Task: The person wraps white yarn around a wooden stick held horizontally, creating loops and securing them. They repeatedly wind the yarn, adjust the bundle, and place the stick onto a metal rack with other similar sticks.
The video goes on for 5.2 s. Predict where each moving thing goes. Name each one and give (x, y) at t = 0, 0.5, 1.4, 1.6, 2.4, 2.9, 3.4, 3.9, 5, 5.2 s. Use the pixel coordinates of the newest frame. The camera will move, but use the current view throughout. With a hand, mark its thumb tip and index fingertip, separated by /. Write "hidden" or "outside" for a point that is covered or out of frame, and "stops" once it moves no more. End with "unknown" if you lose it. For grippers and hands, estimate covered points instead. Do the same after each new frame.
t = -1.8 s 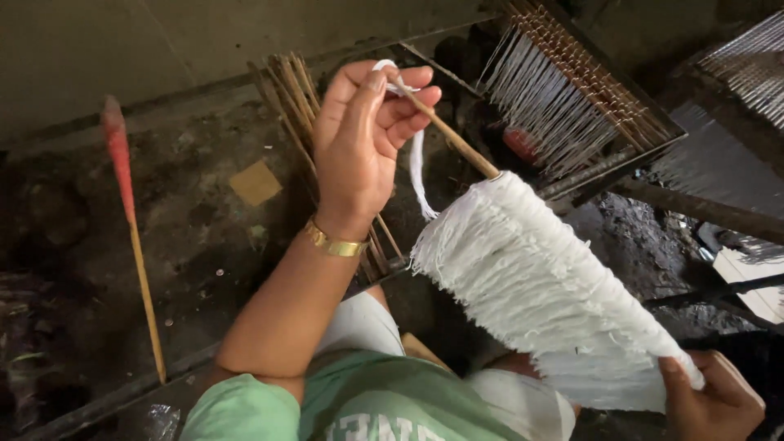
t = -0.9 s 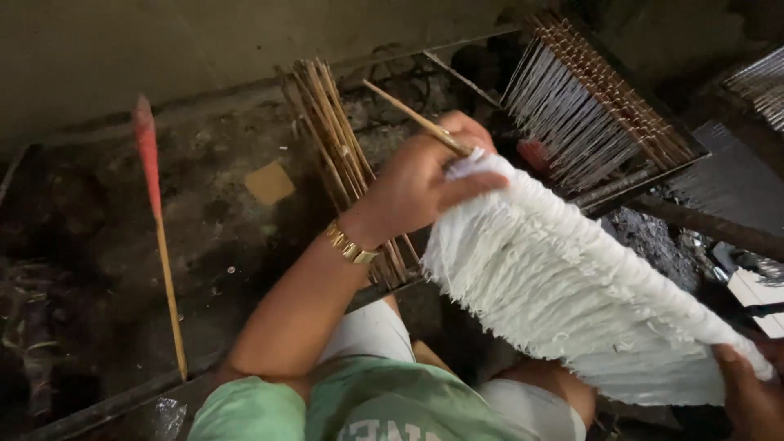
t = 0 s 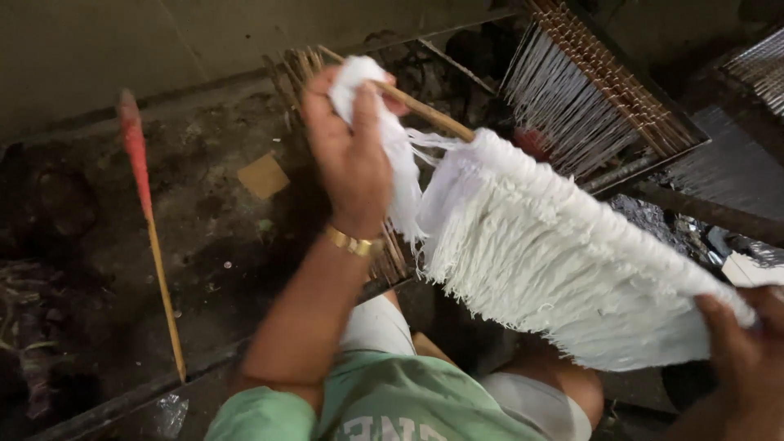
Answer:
stick packed with white yarn: (564, 251) (578, 71) (453, 149) (474, 143) stops
small bundle of white yarn: (386, 135) (152, 267) (234, 291) (237, 290) (415, 223) (438, 239) (477, 237) (438, 173) (594, 215) (571, 233)
thin wooden stick: hidden hidden hidden hidden (595, 272) (594, 331) (632, 292) (495, 175) (541, 159) (553, 159)
left hand: (366, 91)/(349, 72) (7, 215)/(14, 188) (200, 262)/(199, 232) (214, 259)/(214, 234) (395, 164)/(410, 161) (428, 180)/(439, 174) (485, 211)/(481, 190) (434, 142)/(459, 134) (578, 205)/(580, 202) (544, 174)/(559, 190)
right hand: (704, 295)/(729, 298) (693, 93)/(687, 114) (509, 176)/(515, 181) (497, 174)/(526, 163) (496, 230)/(515, 233) (493, 230)/(513, 245) (522, 233)/(548, 235) (699, 271)/(708, 268) (644, 180)/(627, 175) (633, 192)/(618, 184)

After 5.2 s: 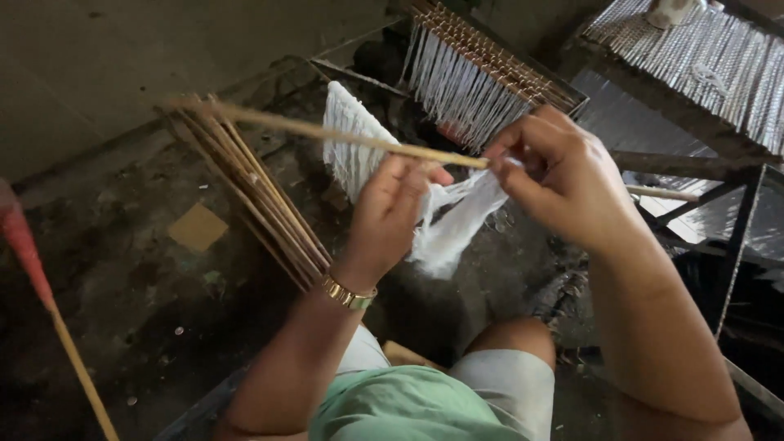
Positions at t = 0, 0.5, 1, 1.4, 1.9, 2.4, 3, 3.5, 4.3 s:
small bundle of white yarn: (463, 218) (469, 202) (453, 218) (460, 213) (465, 207) (491, 211) (531, 184) (531, 210) (476, 199)
thin wooden stick: (429, 154) (376, 137) (366, 133) (384, 143) (381, 134) (427, 142) (513, 79) (497, 106) (437, 112)
left hand: (424, 171)/(443, 182) (458, 185)/(468, 181) (451, 180)/(455, 179) (430, 179)/(441, 176) (449, 185)/(454, 177) (411, 166)/(415, 174) (427, 252)/(426, 277) (456, 129)/(460, 130) (313, 91)/(326, 96)
right hand: (502, 168)/(488, 164) (481, 173)/(484, 160) (480, 152)/(485, 159) (482, 161)/(477, 162) (470, 159)/(489, 160) (504, 171)/(502, 153) (575, 110)/(571, 87) (566, 136)/(541, 109) (496, 144)/(504, 135)

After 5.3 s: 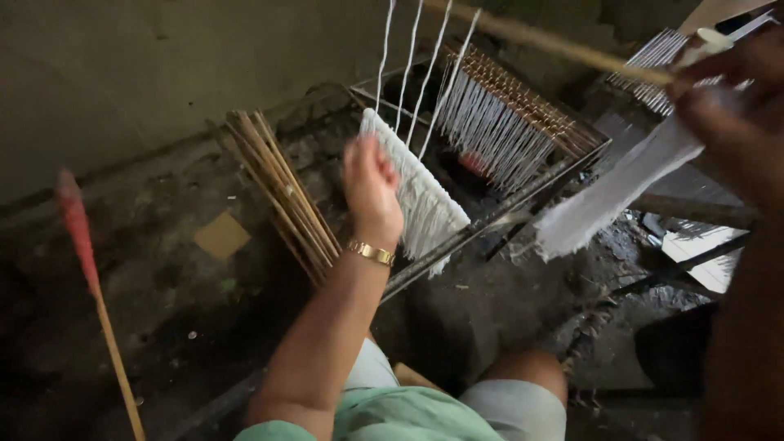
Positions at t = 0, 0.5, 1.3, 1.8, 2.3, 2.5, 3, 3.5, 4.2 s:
small bundle of white yarn: (619, 184) (586, 202) (514, 207) (522, 203) (521, 210) (518, 214) (533, 215) (514, 219) (520, 215)
thin wooden stick: (576, 53) (536, 109) (442, 106) (414, 95) (428, 97) (417, 106) (409, 110) (413, 107) (413, 99)
left hand: (371, 137)/(374, 147) (446, 113)/(461, 68) (470, 119)/(486, 115) (511, 156)/(515, 163) (477, 137)/(489, 141) (530, 177)/(524, 177) (491, 159)/(499, 168) (470, 139)/(482, 142) (519, 178)/(526, 169)
right hand: (676, 91)/(680, 79) (624, 143)/(633, 129) (569, 159)/(568, 146) (540, 146)/(547, 146) (549, 148)/(552, 143) (543, 144)/(540, 143) (534, 159)/(546, 159) (535, 158)/(543, 156) (532, 152)/(547, 151)

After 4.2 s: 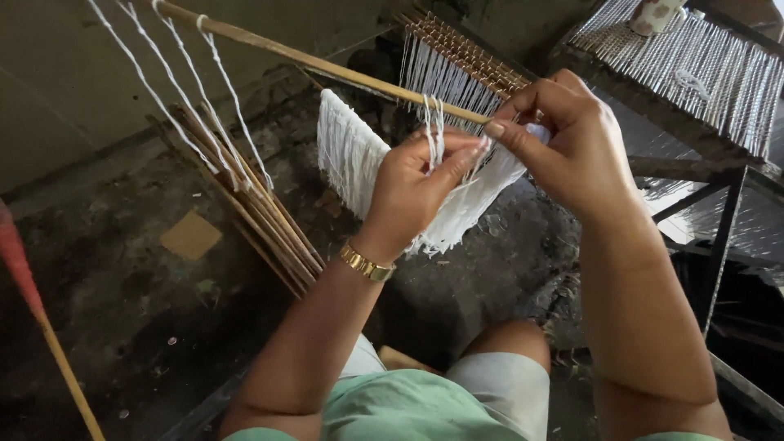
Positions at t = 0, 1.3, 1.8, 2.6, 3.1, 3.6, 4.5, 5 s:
small bundle of white yarn: (480, 194) (491, 193) (542, 161) (483, 180) (476, 183) (458, 198) (464, 193) (465, 196)
thin wooden stick: (355, 77) (367, 67) (426, 32) (362, 63) (339, 59) (323, 64) (311, 58) (302, 57)
left hand: (475, 156)/(482, 145) (274, 80)/(292, 71) (310, 116)/(342, 156) (463, 96)/(485, 98) (429, 112)/(445, 117) (436, 127)/(453, 126) (430, 121)/(449, 123) (474, 159)/(461, 144)
right hand: (487, 126)/(503, 124) (523, 128)/(525, 121) (592, 79)/(587, 70) (537, 121)/(536, 113) (503, 121)/(500, 116) (508, 122)/(495, 119) (504, 115)/(497, 113) (501, 122)/(489, 120)

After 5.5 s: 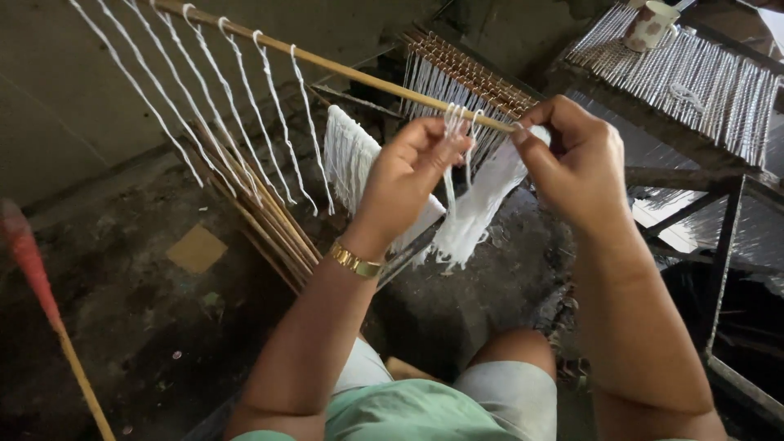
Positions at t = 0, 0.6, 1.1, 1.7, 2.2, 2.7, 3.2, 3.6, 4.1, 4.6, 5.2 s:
small bundle of white yarn: (484, 198) (490, 187) (481, 182) (540, 149) (518, 158) (480, 201) (477, 203) (478, 199) (570, 245) (457, 214) (465, 217)
thin wooden stick: (337, 67) (351, 71) (356, 56) (447, 18) (348, 48) (316, 67) (326, 73) (322, 74) (206, 54) (210, 91) (189, 74)
left hand: (455, 150)/(456, 140) (427, 117)/(434, 115) (365, 87)/(383, 96) (350, 169)/(373, 195) (496, 138)/(502, 123) (496, 155)/(493, 145) (483, 154)/(485, 155) (463, 129)/(479, 127) (279, 73)/(299, 72) (322, 115)/(343, 115) (402, 145)/(408, 139)
right hand: (513, 135)/(520, 132) (531, 128)/(519, 130) (511, 119)/(519, 125) (578, 59)/(598, 63) (567, 80)/(550, 101) (514, 129)/(519, 134) (508, 134)/(508, 134) (503, 144)/(505, 143) (600, 205)/(594, 199) (435, 165)/(438, 156) (418, 136)/(405, 111)

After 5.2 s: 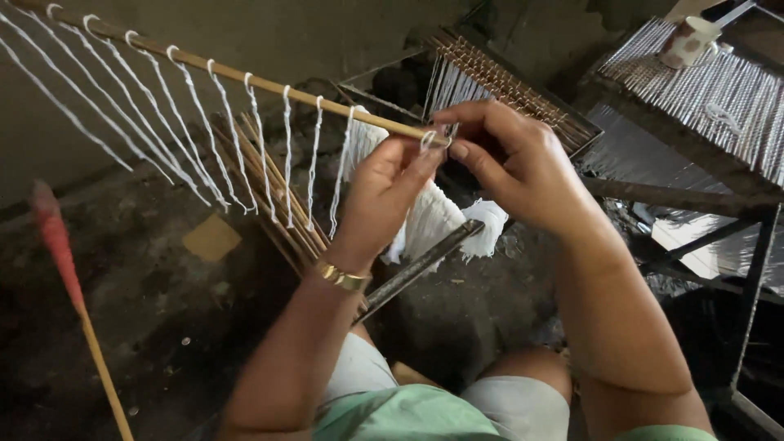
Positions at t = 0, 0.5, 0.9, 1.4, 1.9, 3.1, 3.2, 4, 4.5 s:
small bundle of white yarn: (485, 228) (485, 228) (485, 228) (485, 228) (485, 228) (485, 228) (485, 228) (480, 221) (470, 239)
thin wooden stick: (233, 74) (238, 70) outside outside (496, 87) (497, 89) (497, 88) hidden hidden
left hand: (435, 155)/(441, 149) (408, 136)/(430, 158) (408, 192)/(410, 218) (376, 242)/(384, 255) (366, 239)/(374, 254) (357, 241)/(366, 258) (358, 240)/(366, 257) (390, 242)/(395, 252) (462, 205)/(468, 202)
right hand: (454, 147)/(441, 121) (479, 141)/(463, 126) (572, 62)/(548, 47) (616, 35)/(616, 32) (545, 151)/(542, 139) (555, 145)/(557, 141) (561, 140)/(559, 139) (487, 209)/(483, 192) (474, 246)/(490, 226)

